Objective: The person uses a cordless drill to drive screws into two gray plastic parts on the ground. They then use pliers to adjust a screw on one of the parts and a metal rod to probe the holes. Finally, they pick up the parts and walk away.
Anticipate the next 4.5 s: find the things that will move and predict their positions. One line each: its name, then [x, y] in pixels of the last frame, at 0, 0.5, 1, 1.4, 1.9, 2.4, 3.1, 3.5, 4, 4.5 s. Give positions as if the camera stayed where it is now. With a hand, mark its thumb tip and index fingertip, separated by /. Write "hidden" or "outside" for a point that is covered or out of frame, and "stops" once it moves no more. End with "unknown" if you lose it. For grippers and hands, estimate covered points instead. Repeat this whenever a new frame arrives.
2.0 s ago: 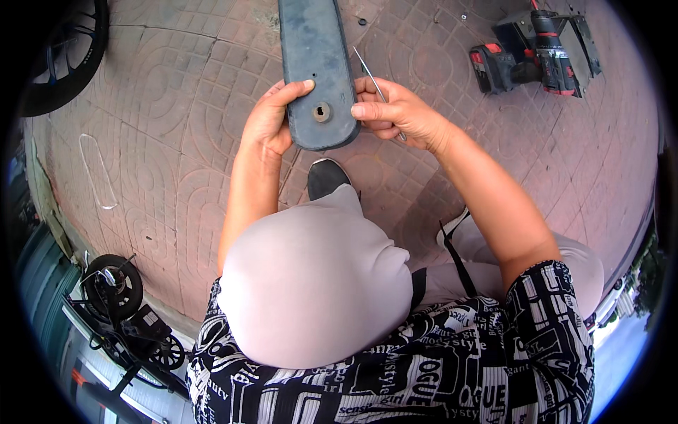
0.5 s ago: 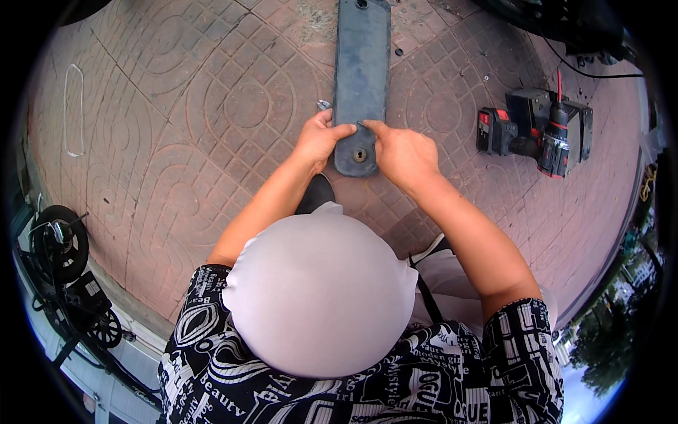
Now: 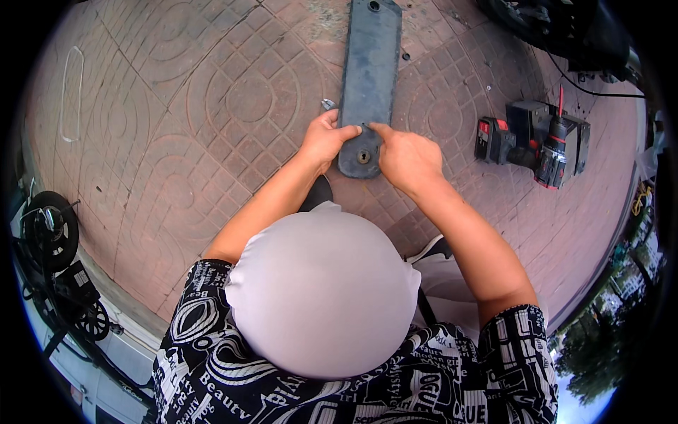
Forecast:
dusty gray plastic cover plate: [371, 79] [373, 80] [374, 79] [370, 79] [357, 75] [366, 78] [374, 76] [372, 77] [368, 77] [369, 59]
thin hooked metal rod: hidden hidden hidden [394, 125] [387, 113] [393, 114] [397, 110] [395, 110] [404, 116] [400, 136]
left hand: [359, 129]/[357, 116] [363, 131]/[360, 117] [363, 132]/[360, 118] [357, 132]/[355, 119] [347, 132]/[348, 121] [356, 133]/[354, 119] [362, 132]/[361, 119] [361, 130]/[358, 118] [357, 124]/[355, 115] [351, 100]/[359, 101]
right hand: [390, 144]/[378, 128] [389, 144]/[377, 129] [392, 147]/[378, 129] [396, 132]/[397, 127] [374, 114]/[384, 121] [385, 109]/[393, 116] [387, 109]/[396, 115] [386, 107]/[395, 113] [400, 113]/[387, 124] [394, 126]/[384, 132]

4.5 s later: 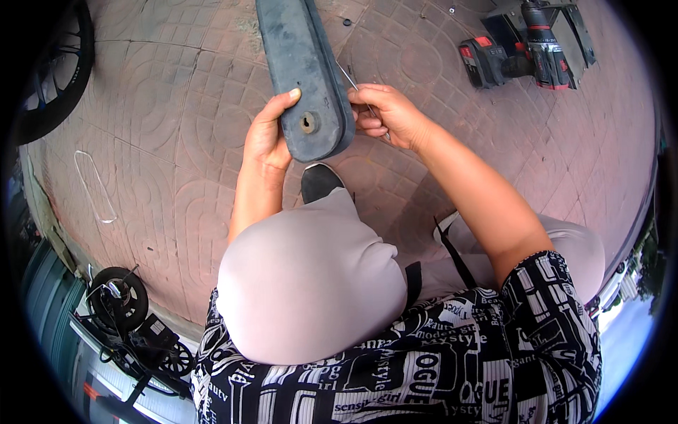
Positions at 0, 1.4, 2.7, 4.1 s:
dusty gray plastic cover plate: [295, 48] [328, 59] [334, 52] [333, 57]
dark gray plastic cover plate: [329, 61] hidden [311, 61] [309, 63]
thin hooked metal rod: [364, 101] [348, 104] hidden hidden
left hand: [296, 92]/[312, 87] [340, 109]/[335, 98] [344, 107]/[341, 98] [342, 114]/[337, 105]
right hand: [353, 94]/[348, 104] [369, 116]/[356, 104] [363, 112]/[360, 102] [360, 112]/[359, 108]

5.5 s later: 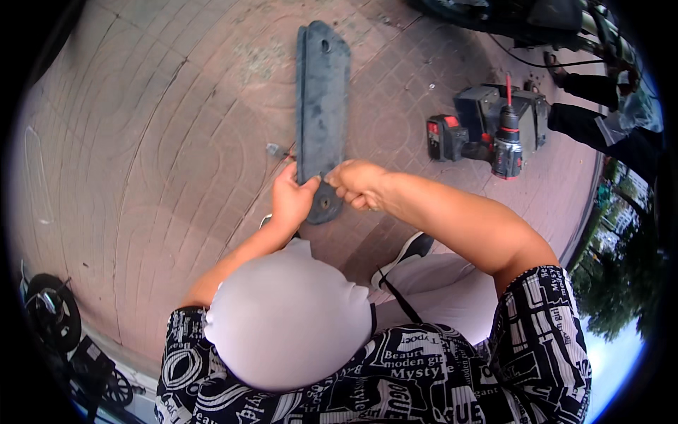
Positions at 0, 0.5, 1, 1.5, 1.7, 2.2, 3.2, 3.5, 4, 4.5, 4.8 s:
dusty gray plastic cover plate: [326, 119] [333, 118] [334, 119] [331, 126] [333, 126] [338, 128] [343, 126] [351, 121] [391, 112] stops
dark gray plastic cover plate: [301, 117] [307, 114] [308, 114] [306, 121] [308, 121] [311, 118] [322, 114] [323, 118] [318, 118] [309, 117] [312, 115]
thin hooked metal rod: [333, 177] [338, 173] [344, 170] [340, 173] [342, 174] [349, 177] [354, 178] [353, 166] [388, 157] [390, 175] [390, 175]
left hand: [318, 177]/[315, 165] [322, 173]/[320, 166] [322, 175]/[319, 163] [306, 164]/[312, 158] [312, 174]/[315, 159] [321, 176]/[313, 150] [325, 172]/[313, 157] [323, 170]/[311, 155] [311, 171]/[302, 158] [294, 166]/[279, 154] [290, 171]/[279, 158]
right hand: [330, 179]/[329, 185] [343, 188]/[337, 179] [339, 172]/[337, 174] [343, 178]/[340, 171] [343, 179]/[342, 170] [333, 184]/[347, 171] [335, 181]/[354, 182] [348, 170]/[360, 178] [390, 158]/[394, 156] [451, 162]/[464, 162] [470, 140]/[484, 132]

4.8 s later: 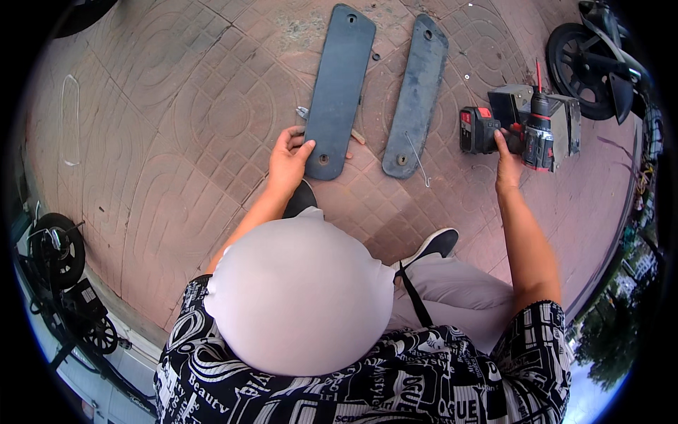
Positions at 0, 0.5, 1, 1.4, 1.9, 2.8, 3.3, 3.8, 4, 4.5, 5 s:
dark gray plastic cover plate: [340, 88] [350, 92] [368, 95] stops
red and black cordless drill: [523, 138] [515, 147] [412, 184] [382, 192] [382, 182] [372, 169] [374, 175] [349, 153] [340, 150] [349, 163] [329, 152]
left hand: [314, 141]/[305, 128] [308, 140]/[307, 125] [328, 146]/[312, 116] [340, 162]/[319, 118] [343, 163]/[318, 120] [342, 163]/[318, 120] [341, 164]/[318, 121] [342, 167]/[320, 122] [342, 167]/[316, 123] [345, 167]/[319, 126] [350, 165]/[320, 127]
right hand: [497, 132]/[512, 126] [495, 144]/[506, 128] [411, 212]/[412, 200] [380, 230]/[384, 215] [388, 223]/[388, 209] [384, 211]/[386, 198] [386, 214]/[391, 211] [379, 193]/[389, 178] [378, 189]/[384, 173] [380, 200]/[389, 172] [359, 175]/[370, 162]

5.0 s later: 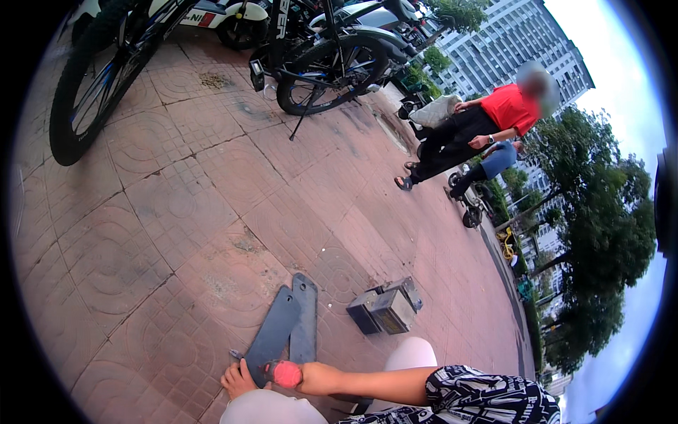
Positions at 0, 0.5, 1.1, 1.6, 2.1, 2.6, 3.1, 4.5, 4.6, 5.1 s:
red and black cordless drill: [284, 373] [269, 362] [279, 376] [295, 369] [302, 376] [302, 371] [303, 374] stops
left hand: [270, 384]/[242, 360] [249, 365]/[246, 355] [270, 387]/[247, 357] [268, 383]/[246, 356] [273, 383]/[252, 355] stops
right hand: [293, 385]/[294, 377] [290, 373]/[293, 369] [293, 383]/[293, 376] [298, 384]/[301, 380] [304, 390]/[308, 385] [306, 384]/[310, 380] [305, 386]/[309, 382] [304, 390]/[308, 378] stops

